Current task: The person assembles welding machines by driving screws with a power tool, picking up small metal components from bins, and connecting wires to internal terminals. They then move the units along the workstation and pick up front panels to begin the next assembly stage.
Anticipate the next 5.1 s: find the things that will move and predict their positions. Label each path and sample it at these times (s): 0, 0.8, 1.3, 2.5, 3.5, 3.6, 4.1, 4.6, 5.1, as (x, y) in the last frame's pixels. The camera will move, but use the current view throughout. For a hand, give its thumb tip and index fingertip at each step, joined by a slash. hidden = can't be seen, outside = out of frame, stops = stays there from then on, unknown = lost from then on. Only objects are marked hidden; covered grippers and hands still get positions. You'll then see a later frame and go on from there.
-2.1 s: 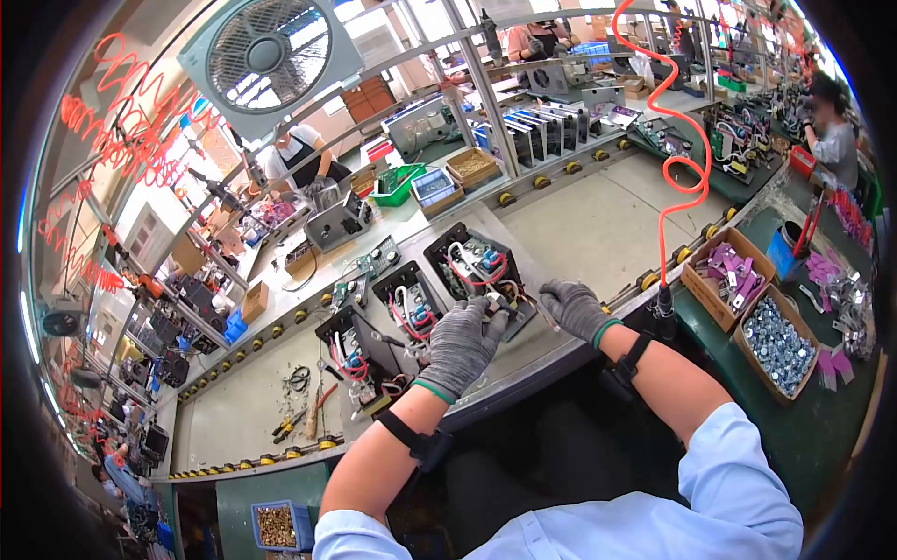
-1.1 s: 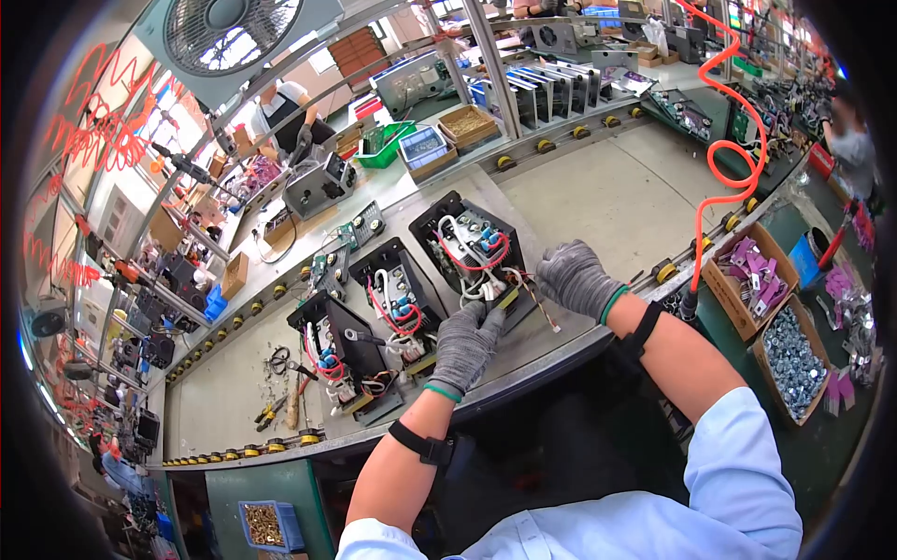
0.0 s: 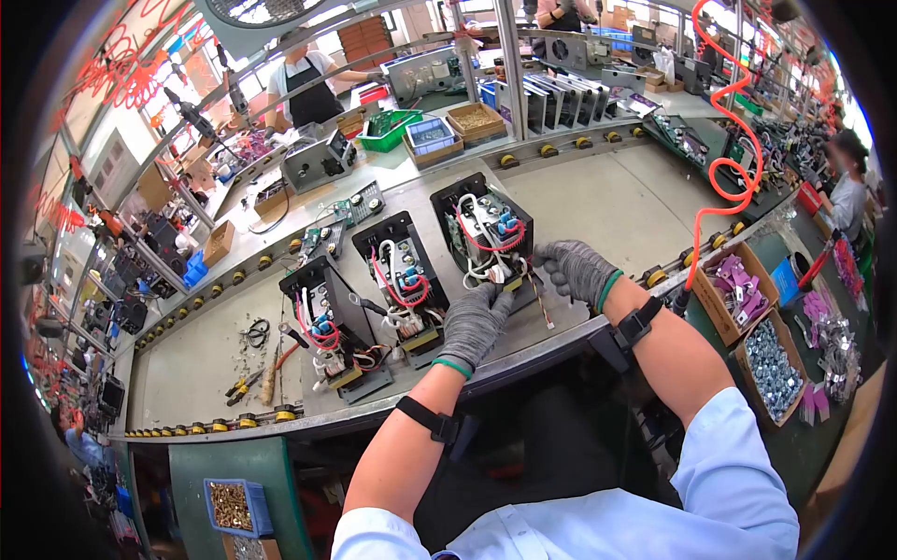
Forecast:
left hand: (509, 295)/(497, 294) (495, 314)/(493, 322) (485, 279)/(484, 268) (504, 253)/(501, 235) (489, 291)/(491, 268) (486, 293)/(490, 270) (497, 283)/(492, 268) (497, 272)/(489, 270) (503, 265)/(494, 260)
right hand: (537, 251)/(536, 268) (553, 277)/(552, 259) (509, 311)/(507, 283) (525, 302)/(517, 317) (499, 275)/(507, 294) (495, 269)/(499, 290) (523, 266)/(513, 284) (512, 300)/(512, 291) (515, 296)/(518, 285)

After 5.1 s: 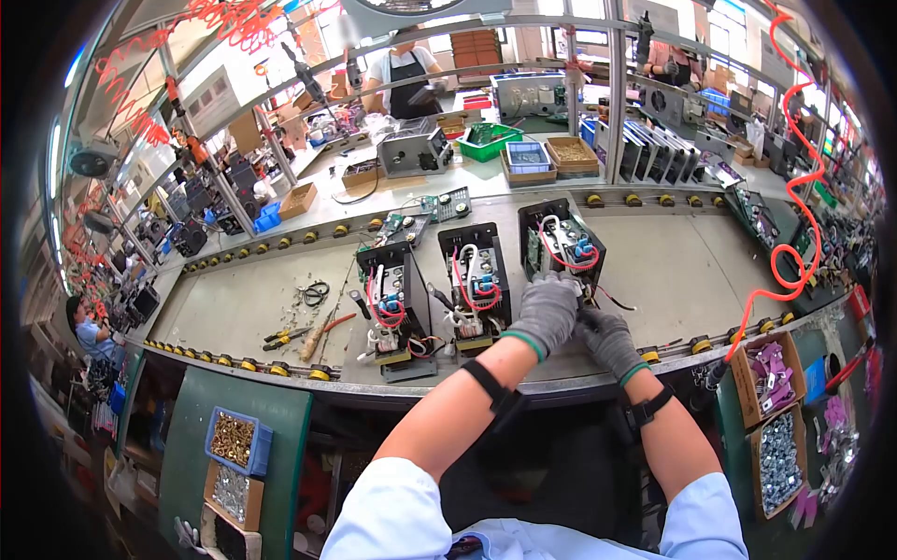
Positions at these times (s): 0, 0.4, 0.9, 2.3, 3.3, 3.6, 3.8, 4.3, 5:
left hand: (571, 296)/(564, 289) (483, 357)/(478, 354) (467, 384)/(467, 378) (484, 373)/(485, 350) (463, 315)/(462, 304) (474, 320)/(474, 322) (468, 318)/(464, 316) (458, 300)/(454, 304) (447, 288)/(449, 276)
right hand: (573, 327)/(578, 318) (489, 319)/(484, 300) (489, 260)/(496, 255) (514, 360)/(513, 350) (514, 363)/(516, 355) (515, 363)/(515, 355) (515, 362)/(515, 355) (515, 362)/(515, 355) (478, 284)/(482, 269)

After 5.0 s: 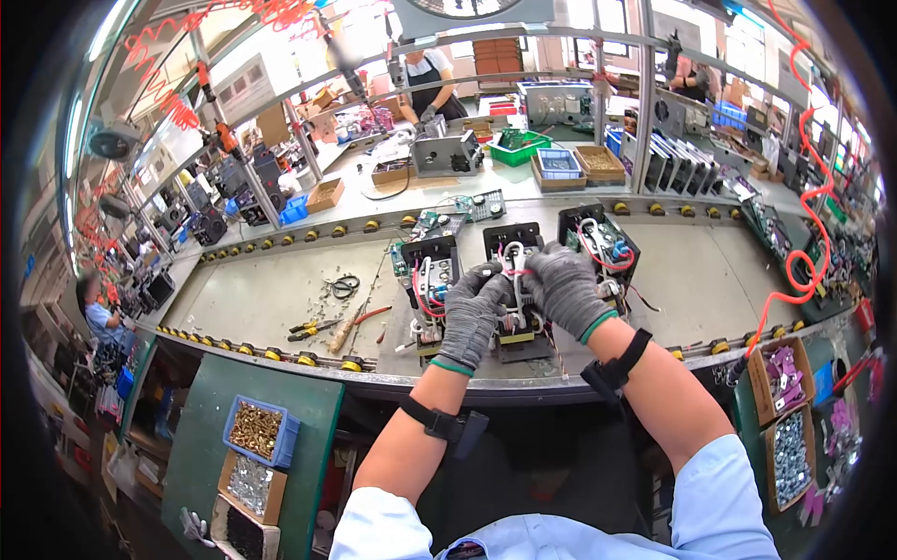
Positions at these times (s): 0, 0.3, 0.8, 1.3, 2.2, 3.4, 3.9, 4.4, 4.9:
left hand: (500, 280)/(501, 269) (505, 269)/(506, 267) (507, 276)/(502, 265) (519, 263)/(504, 272) (518, 279)/(504, 286) (577, 392)/(563, 389) (530, 351)/(518, 346) (534, 341)/(522, 333) (543, 343)/(536, 341)
right hand: (529, 278)/(532, 264) (518, 253)/(531, 252) (525, 263)/(518, 241) (533, 271)/(536, 246) (559, 300)/(563, 285) (545, 333)/(540, 344) (558, 338)/(558, 345) (544, 344)/(536, 356) (577, 333)/(578, 321)

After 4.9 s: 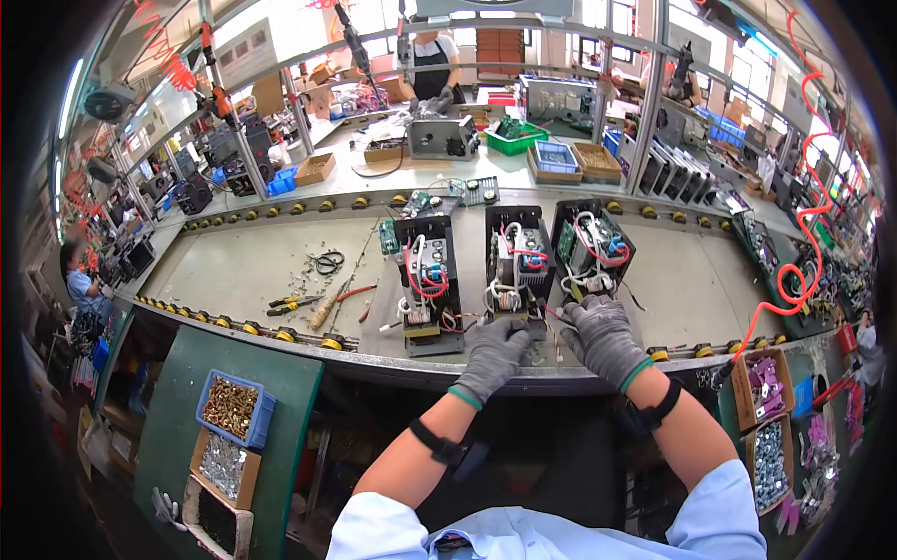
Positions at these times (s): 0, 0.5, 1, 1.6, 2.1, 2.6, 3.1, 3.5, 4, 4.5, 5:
black welding machine chassis: (519, 266) (515, 267) (510, 259) (520, 257) (518, 256) (518, 257) (520, 260) (523, 258) (525, 257) (518, 242) (512, 241)
left hand: (535, 332)/(526, 330) (533, 332)/(526, 350) (536, 344)/(524, 343) (521, 322)/(517, 289) (525, 326)/(525, 290) (520, 322)/(520, 294) (526, 302)/(517, 294) (526, 300)/(517, 293) (526, 302)/(505, 309) (522, 285)/(505, 280) (544, 332)/(525, 332)
right hand: (570, 324)/(572, 312) (544, 299)/(555, 293) (533, 309)/(549, 310) (543, 323)/(547, 319) (537, 310)/(551, 313) (542, 288)/(534, 302) (526, 339)/(530, 342) (524, 328)/(530, 324) (597, 281)/(606, 284) (586, 289)/(586, 286) (595, 291)/(601, 281)

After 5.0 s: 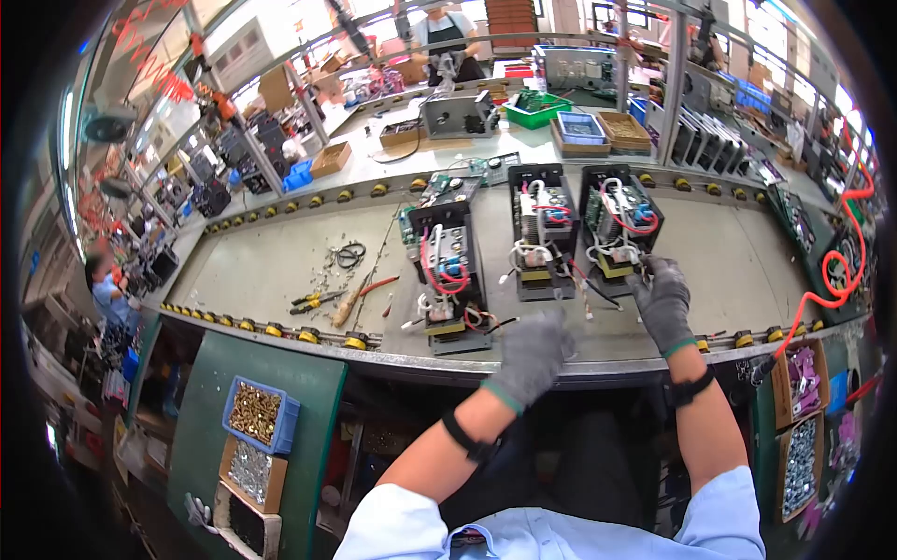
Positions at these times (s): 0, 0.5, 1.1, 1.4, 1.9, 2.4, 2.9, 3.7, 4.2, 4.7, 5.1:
black welding machine chassis: (448, 273) (445, 275) (430, 284) (420, 278) (435, 272) (441, 274) (440, 268) (446, 262) (449, 263) (453, 254) (447, 251)
left hand: (577, 328)/(556, 327) (446, 371)/(436, 364) (416, 266)/(413, 261) (413, 315)/(415, 299) (441, 323)/(431, 301) (438, 334)/(435, 304) (447, 337)/(445, 305) (443, 310)/(441, 300) (450, 308)/(449, 300) (450, 290)/(447, 285) (430, 287)/(428, 286)
right hand: (631, 278)/(638, 267) (475, 325)/(486, 324) (484, 336)/(492, 310) (437, 313)/(439, 298) (464, 291)/(489, 314) (435, 359)/(429, 371) (448, 314)/(445, 333) (434, 316)/(443, 335) (458, 351)/(467, 356) (445, 326)/(461, 324) (511, 296)/(522, 294)

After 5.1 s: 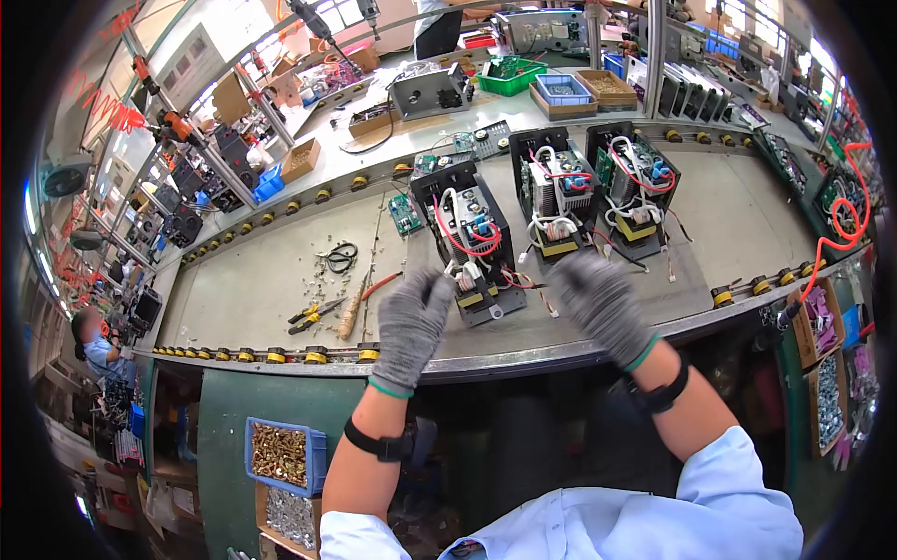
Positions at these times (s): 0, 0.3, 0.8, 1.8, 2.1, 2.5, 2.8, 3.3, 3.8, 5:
black welding machine chassis: (555, 192) (555, 195) (555, 195) (555, 197) (555, 197) (555, 197) (555, 197) (555, 197) (554, 195) (520, 137)
black welding machine chassis: (467, 238) (469, 236) (462, 223) (469, 224) (466, 224) (464, 220) (470, 214) (481, 201) (479, 192) (467, 177)
front panel with green circuit board: (406, 213) (406, 213) (406, 213) (406, 213) (406, 213) (406, 213) (406, 213) (406, 213) (406, 213) (420, 200)
left hand: (456, 282)/(450, 280) (504, 307)/(492, 312) (485, 294)/(471, 296) (463, 242)/(461, 258) (478, 252)/(458, 270) (472, 273)/(455, 276) (475, 268)/(466, 270) (486, 247)/(475, 250) (483, 242)/(472, 249) (396, 200)/(400, 209)
right hand: (549, 278)/(558, 272) (565, 275)/(568, 269) (574, 270)/(577, 254) (547, 337)/(551, 331) (546, 337)/(550, 329) (547, 338)/(549, 330) (664, 245)/(670, 230) (632, 233)/(638, 229) (578, 266)/(582, 260) (478, 97)/(478, 94)

